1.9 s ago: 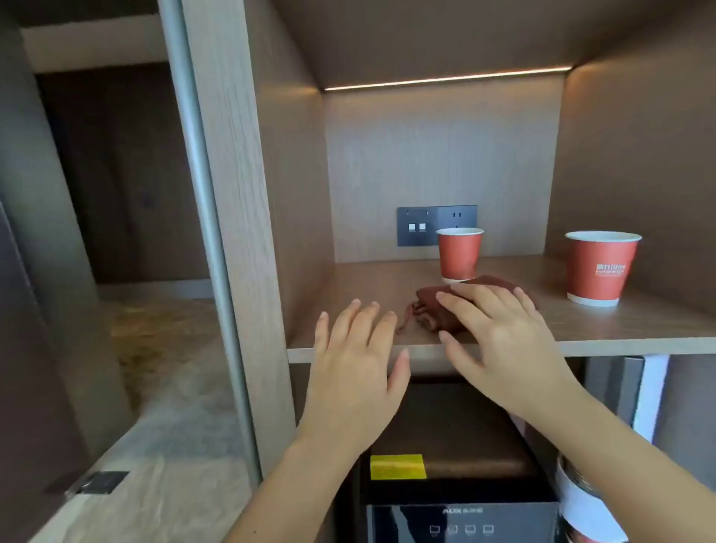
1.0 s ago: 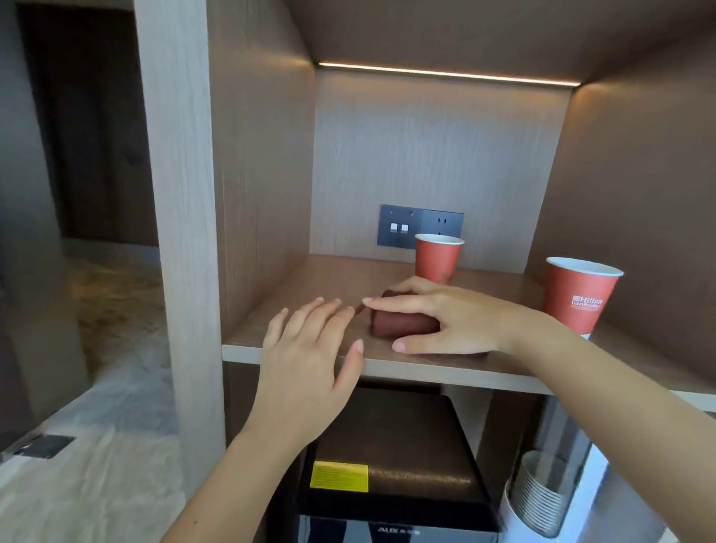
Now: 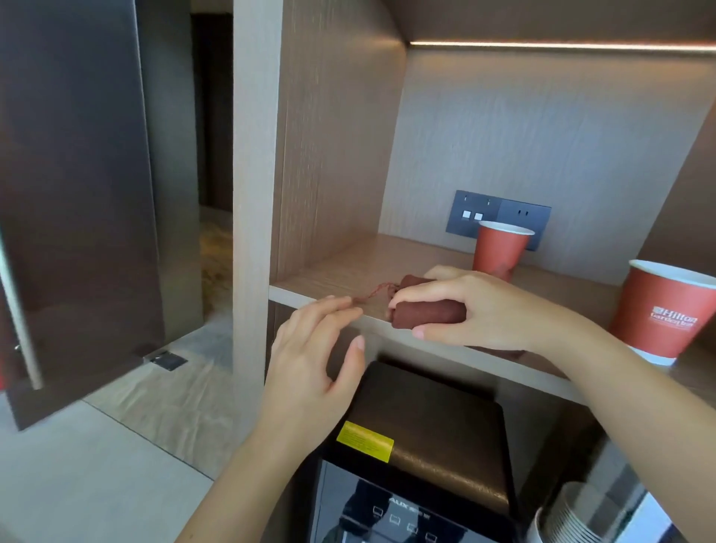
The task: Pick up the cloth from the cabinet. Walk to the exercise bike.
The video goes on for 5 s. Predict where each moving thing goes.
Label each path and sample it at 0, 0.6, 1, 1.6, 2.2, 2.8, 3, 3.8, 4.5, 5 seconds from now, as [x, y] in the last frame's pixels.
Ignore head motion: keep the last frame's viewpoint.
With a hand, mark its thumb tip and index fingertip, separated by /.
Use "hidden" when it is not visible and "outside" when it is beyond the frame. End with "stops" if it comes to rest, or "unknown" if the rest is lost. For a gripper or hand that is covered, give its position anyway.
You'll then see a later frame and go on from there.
brown cloth: [434, 311] [265, 358] outside hidden hidden hidden hidden hidden hidden hidden
left hand: [359, 334]/[363, 309] [155, 416]/[170, 375] unknown
right hand: [407, 329]/[386, 311] [242, 390]/[224, 339] outside unknown

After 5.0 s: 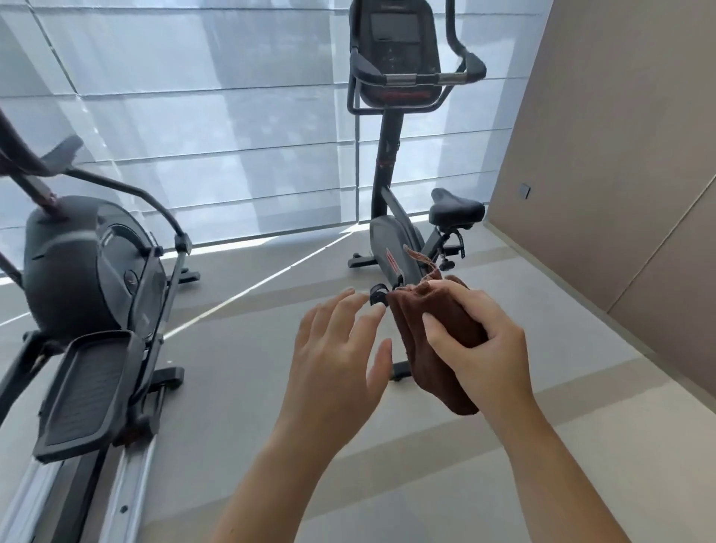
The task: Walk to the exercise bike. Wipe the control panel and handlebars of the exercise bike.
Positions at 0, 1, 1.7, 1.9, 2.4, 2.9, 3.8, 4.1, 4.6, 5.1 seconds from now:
brown cloth: [436, 341] [325, 122] [368, 87] [380, 76] [373, 65] [371, 66] [357, 46] [357, 37] [368, 1] [360, 6]
left hand: [380, 337]/[373, 311] [307, 133]/[307, 130] [349, 92]/[349, 91] [357, 81]/[359, 79] [358, 71]/[359, 70] [358, 73]/[360, 71] [345, 53]/[349, 49] [350, 50]/[351, 38] [351, 41]/[354, 34] [351, 41]/[354, 36]
right hand: [422, 319]/[422, 287] [323, 117]/[321, 100] [368, 79]/[369, 71] [381, 68]/[382, 58] [367, 65]/[372, 57] [363, 68]/[364, 54] [353, 48]/[354, 30] [353, 37]/[353, 20] outside outside

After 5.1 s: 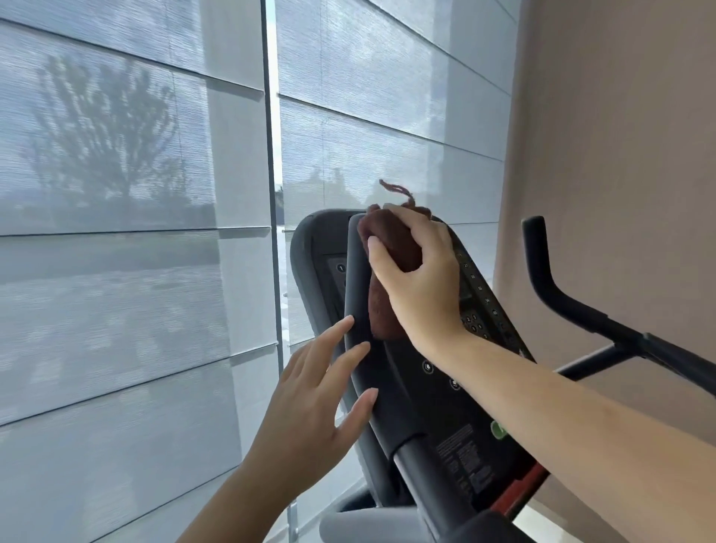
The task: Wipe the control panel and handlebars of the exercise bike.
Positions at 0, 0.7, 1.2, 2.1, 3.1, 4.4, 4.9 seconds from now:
brown cloth: [392, 257] [447, 413] [383, 281] [362, 342] [336, 255] [329, 239] [322, 303]
left hand: [371, 386]/[364, 349] [372, 395]/[368, 354] [357, 393]/[360, 350] [353, 368]/[357, 332] [330, 330]/[344, 293] [304, 291]/[329, 291] [307, 293]/[329, 289]
right hand: [373, 237]/[384, 205] [404, 406]/[380, 382] [354, 266]/[350, 230] [354, 332]/[330, 296] [332, 249]/[335, 208] [331, 234]/[335, 196] [336, 305]/[333, 263]

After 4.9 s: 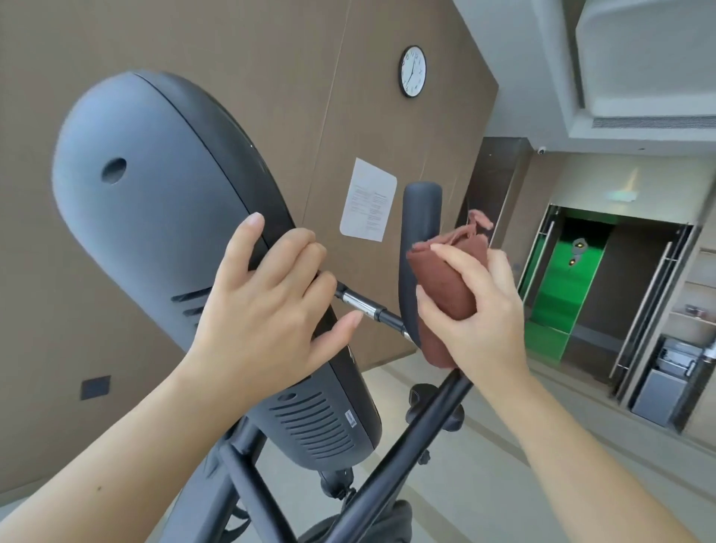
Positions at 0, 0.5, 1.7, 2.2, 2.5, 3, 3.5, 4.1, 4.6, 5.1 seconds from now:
brown cloth: [445, 286] [409, 302] [437, 299] [451, 244] [466, 326] [477, 307] [475, 330] [462, 327] [480, 317] [441, 289]
left hand: [348, 287]/[296, 274] [347, 289]/[293, 272] [345, 293]/[297, 270] [357, 320]/[326, 290] [417, 339]/[393, 289] [443, 339]/[420, 285] [447, 342]/[429, 286] [444, 329]/[427, 288] [448, 326]/[426, 279] [465, 330]/[433, 279]
right hand: [417, 286]/[432, 239] [388, 324]/[397, 285] [411, 299]/[422, 261] [437, 218]/[460, 186] [437, 327]/[437, 292] [456, 305]/[452, 273] [460, 336]/[442, 304] [458, 347]/[436, 306] [483, 331]/[478, 299] [450, 291]/[445, 264]

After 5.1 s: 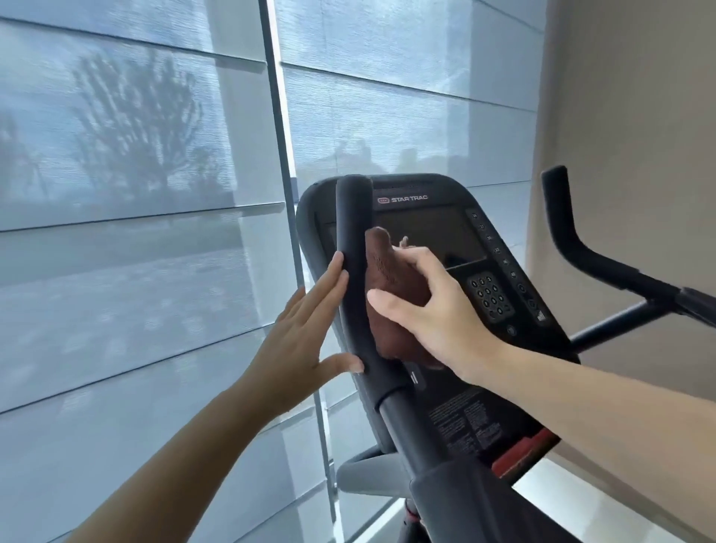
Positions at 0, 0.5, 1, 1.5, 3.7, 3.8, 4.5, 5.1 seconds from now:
brown cloth: [394, 293] [387, 211] [409, 226] [407, 306] [406, 498] [406, 502] outside outside
left hand: [374, 355]/[345, 268] [371, 357]/[347, 267] [363, 345]/[351, 273] [360, 339]/[349, 274] [369, 375]/[397, 353] [372, 378]/[396, 352] [410, 431]/[444, 423] [407, 429]/[441, 422]
right hand: [368, 291]/[376, 257] [362, 205]/[381, 174] [385, 226]/[403, 194] [379, 307]/[387, 277] [379, 528]/[352, 449] [378, 541]/[342, 465] outside outside

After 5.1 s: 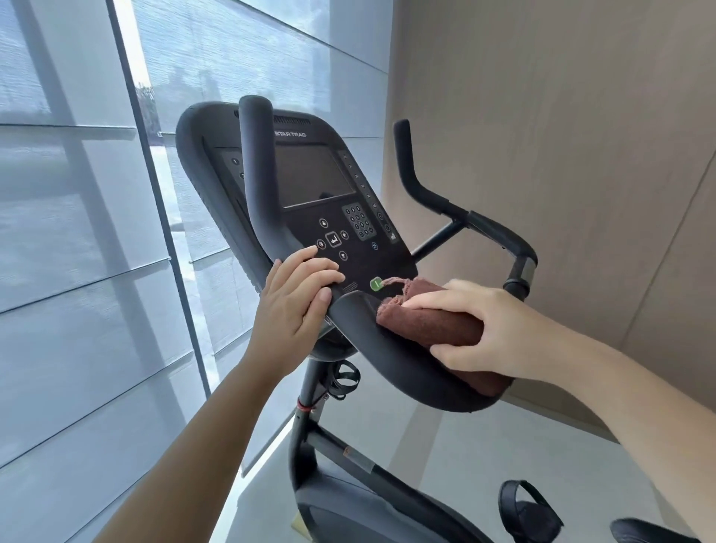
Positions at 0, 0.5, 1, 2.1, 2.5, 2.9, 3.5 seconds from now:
brown cloth: [442, 327] [409, 294] [396, 287] [416, 350] [384, 300] [362, 295] [364, 295]
left hand: [322, 281]/[340, 280] [314, 281]/[337, 273] [312, 277]/[333, 265] [322, 283]/[336, 276] stops
right hand: [427, 347]/[396, 307] [387, 315]/[364, 272] [370, 302]/[352, 265] [399, 358]/[375, 319] [360, 285]/[390, 251] [343, 303]/[368, 272] [342, 296]/[370, 266]

